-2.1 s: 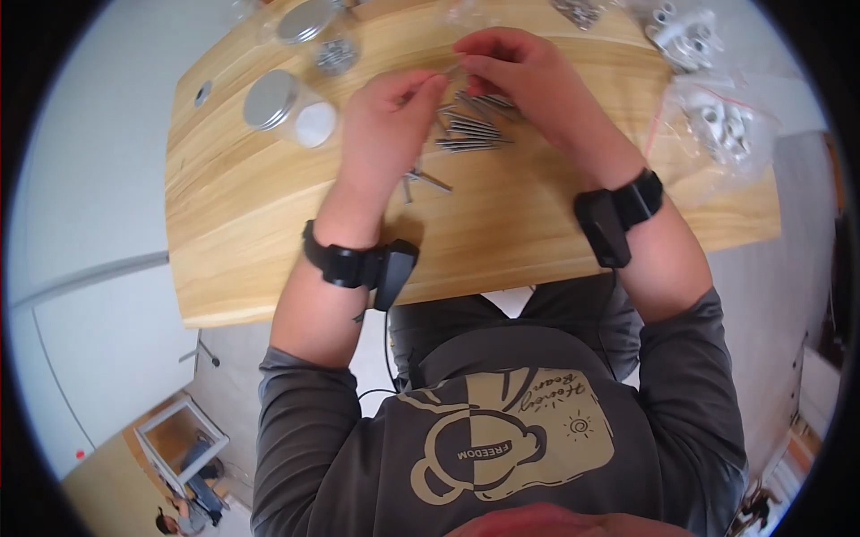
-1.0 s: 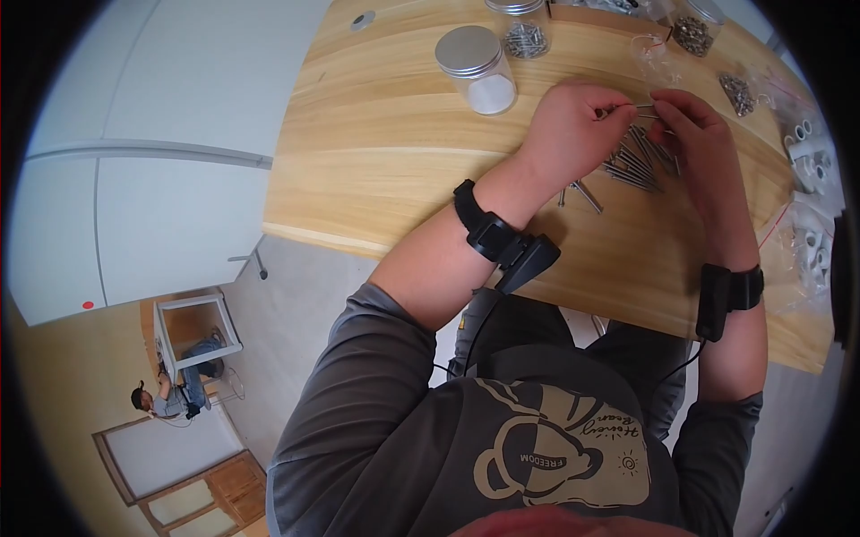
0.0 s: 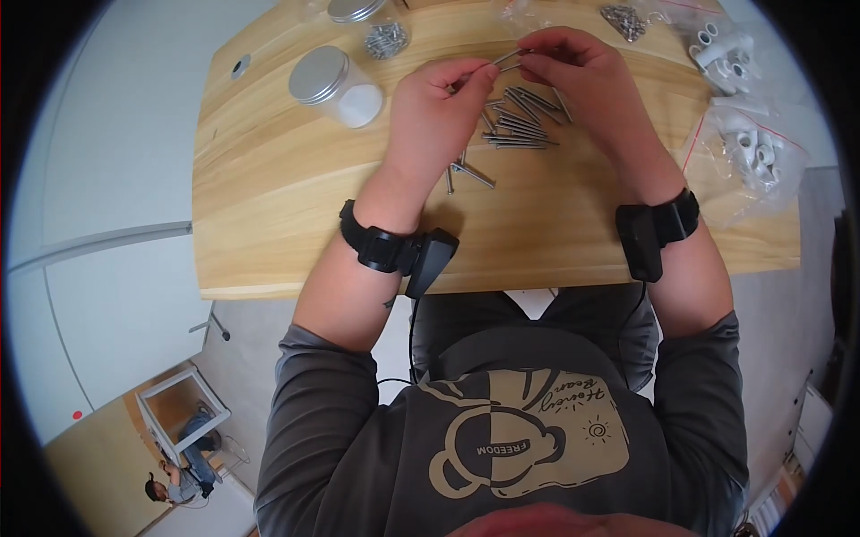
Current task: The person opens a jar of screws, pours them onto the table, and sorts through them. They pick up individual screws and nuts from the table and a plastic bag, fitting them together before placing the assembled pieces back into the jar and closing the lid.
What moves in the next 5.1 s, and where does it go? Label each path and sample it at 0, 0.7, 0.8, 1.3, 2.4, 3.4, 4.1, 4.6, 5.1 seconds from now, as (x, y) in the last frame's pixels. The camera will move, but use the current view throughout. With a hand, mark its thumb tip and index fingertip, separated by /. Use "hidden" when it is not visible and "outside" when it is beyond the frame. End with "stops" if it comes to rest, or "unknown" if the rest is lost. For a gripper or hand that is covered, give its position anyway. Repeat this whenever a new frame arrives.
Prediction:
long silver screw: (505, 56) (494, 55) (494, 55) (491, 53) (486, 45) (486, 45) (490, 48) (494, 53) hidden
left hand: (493, 74)/(490, 67) (487, 71)/(488, 72) (486, 71)/(487, 73) (482, 68)/(481, 68) (477, 65)/(482, 64) (478, 62)/(481, 61) (480, 66)/(483, 66) (486, 71)/(482, 67) (494, 101)/(496, 93)
right hand: (530, 61)/(523, 45) (523, 67)/(515, 58) (522, 66)/(514, 58) (525, 62)/(516, 57) (520, 61)/(507, 63) (519, 65)/(508, 62) (524, 62)/(510, 59) (545, 52)/(529, 46) outside

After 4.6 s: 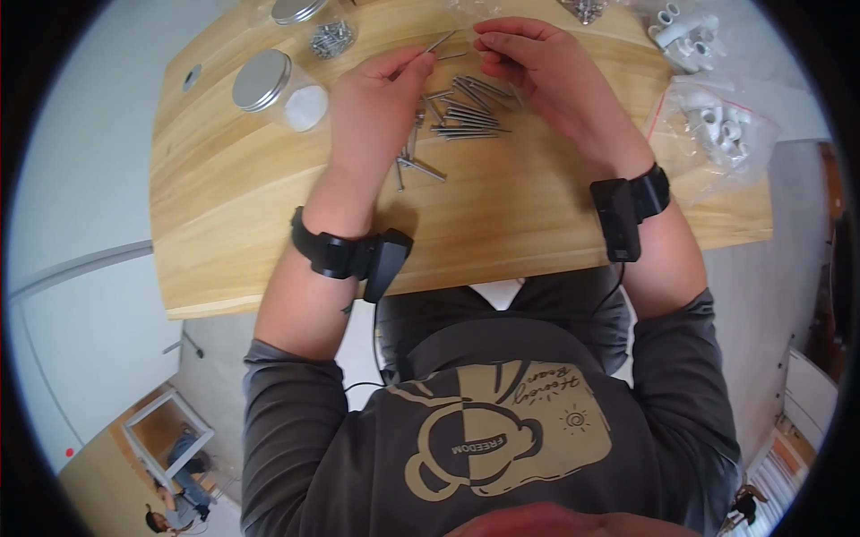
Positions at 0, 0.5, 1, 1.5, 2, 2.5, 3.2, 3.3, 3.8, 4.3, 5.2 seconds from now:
long silver screw: (439, 42) hidden hidden hidden hidden (441, 86) (443, 84) (436, 70) (438, 54) stops
left hand: (430, 60)/(427, 57) (441, 91)/(444, 83) (437, 96)/(446, 84) (435, 90)/(441, 83) (407, 71)/(420, 57) (423, 95)/(439, 79) (422, 87)/(420, 80) (424, 77)/(422, 72) (424, 64)/(429, 57) (429, 74)/(428, 65) (422, 65)/(420, 58)
right hand: (493, 37)/(476, 32) outside outside outside (458, 92)/(452, 78) (488, 71)/(488, 63) (483, 73)/(485, 67) (483, 63)/(485, 59) (465, 48)/(465, 50) (463, 49)/(455, 43) (468, 47)/(459, 44)

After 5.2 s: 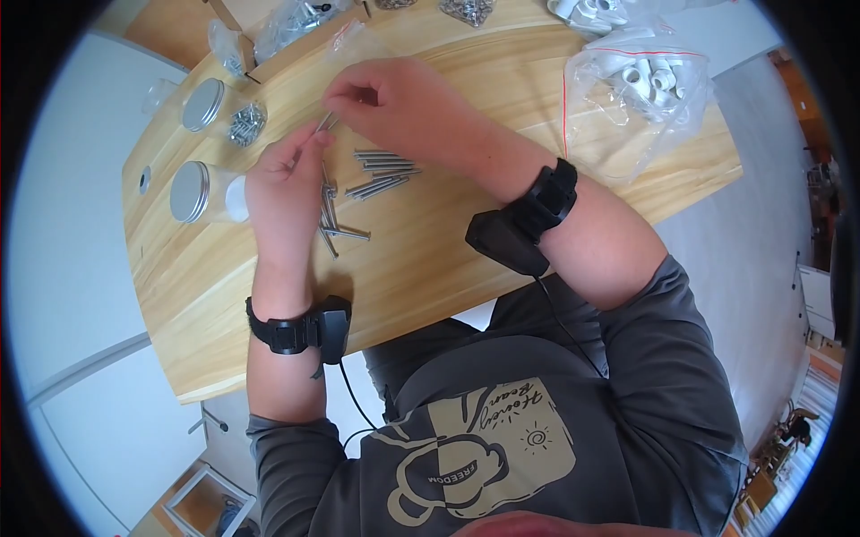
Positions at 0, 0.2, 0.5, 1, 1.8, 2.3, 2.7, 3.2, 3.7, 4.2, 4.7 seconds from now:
long silver screw: (322, 122) (326, 121) (326, 122) (321, 126) (324, 121) (323, 121) (321, 121) (314, 113) (306, 107) (315, 110) (281, 117)
long silver screw: (328, 125) (334, 123) (331, 125) (328, 127) (331, 123) (330, 124) (327, 123) (322, 118) (316, 109) (319, 115) (292, 120)
left hand: (319, 135)/(318, 126) (320, 137)/(318, 127) (322, 135)/(320, 128) (316, 140)/(317, 128) (319, 137)/(318, 128) (320, 135)/(319, 126) (316, 134)/(317, 126) (311, 133)/(312, 125) (307, 129)/(313, 113) (316, 133)/(326, 118) (298, 132)/(308, 114)
right hand: (342, 110)/(338, 107) (342, 107)/(339, 103) (340, 109)/(340, 108) (342, 110)/(340, 108) (345, 109)/(340, 106) (339, 107)/(336, 101) (337, 108)/(339, 102) (353, 92)/(346, 99) (334, 110)/(336, 118) (329, 117)/(333, 114) (319, 132)/(329, 126)

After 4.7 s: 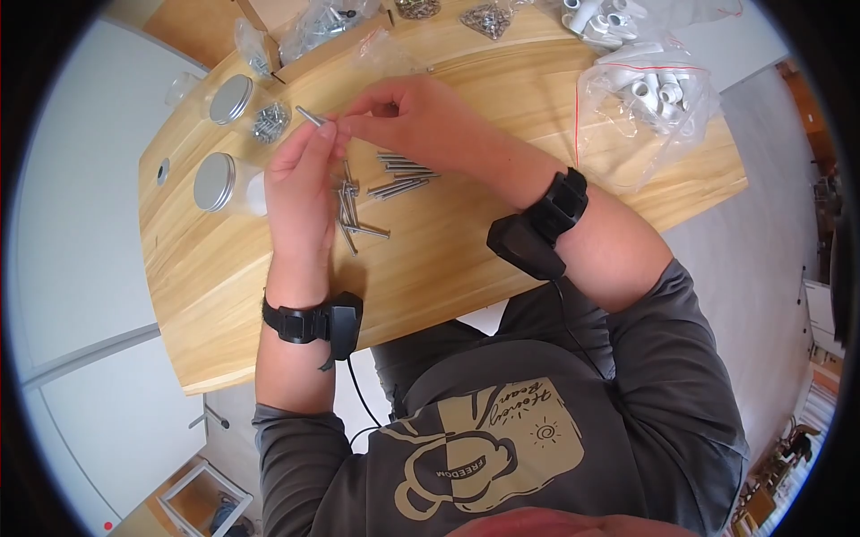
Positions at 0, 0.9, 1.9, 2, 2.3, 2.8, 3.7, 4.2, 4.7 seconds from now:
long silver screw: (309, 115) (301, 113) (290, 120) stops
long silver screw: (320, 119) (348, 117) (341, 112) stops
right hand: (346, 132)/(355, 127) (361, 102)/(378, 131) (359, 98)/(377, 123) (360, 100)/(377, 123) (361, 102)/(370, 114) (361, 97)/(372, 119) (361, 99)/(370, 116) (359, 92)/(369, 113) (363, 101)/(368, 106)

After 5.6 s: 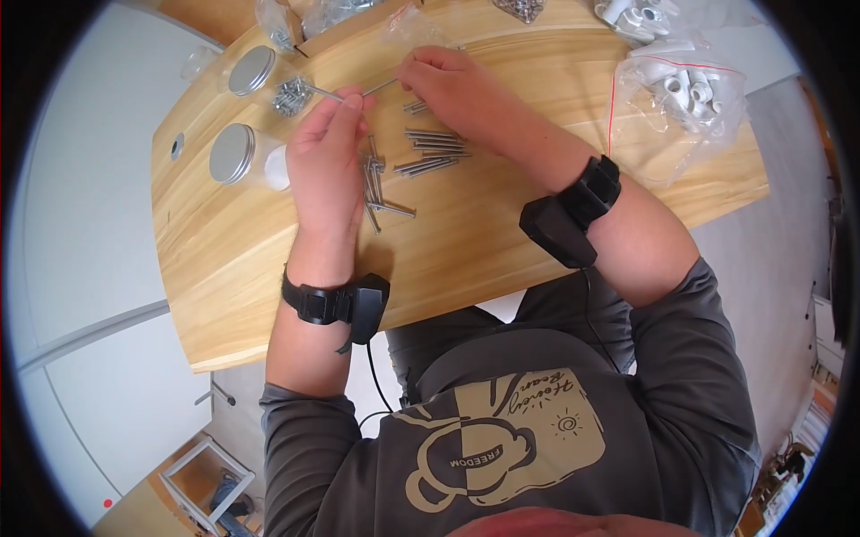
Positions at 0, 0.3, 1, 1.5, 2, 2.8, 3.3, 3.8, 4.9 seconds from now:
long silver screw: (380, 87) (375, 85) (373, 84) (368, 78) (410, 95) hidden hidden hidden hidden
left hand: (352, 100)/(360, 91) (347, 99)/(357, 88) (345, 98)/(355, 90) (339, 100)/(351, 88) (379, 107)/(381, 100) (398, 135)/(405, 126) (398, 141)/(407, 129) (361, 125)/(378, 107) (341, 117)/(362, 109)
right hand: (403, 70)/(408, 90) (396, 75)/(403, 81) (394, 74)/(404, 81) (390, 71)/(387, 68) (432, 34)/(420, 46) (376, 11)/(379, 13) (387, 21)/(398, 15) (407, 127)/(400, 103) (388, 155)/(382, 142)

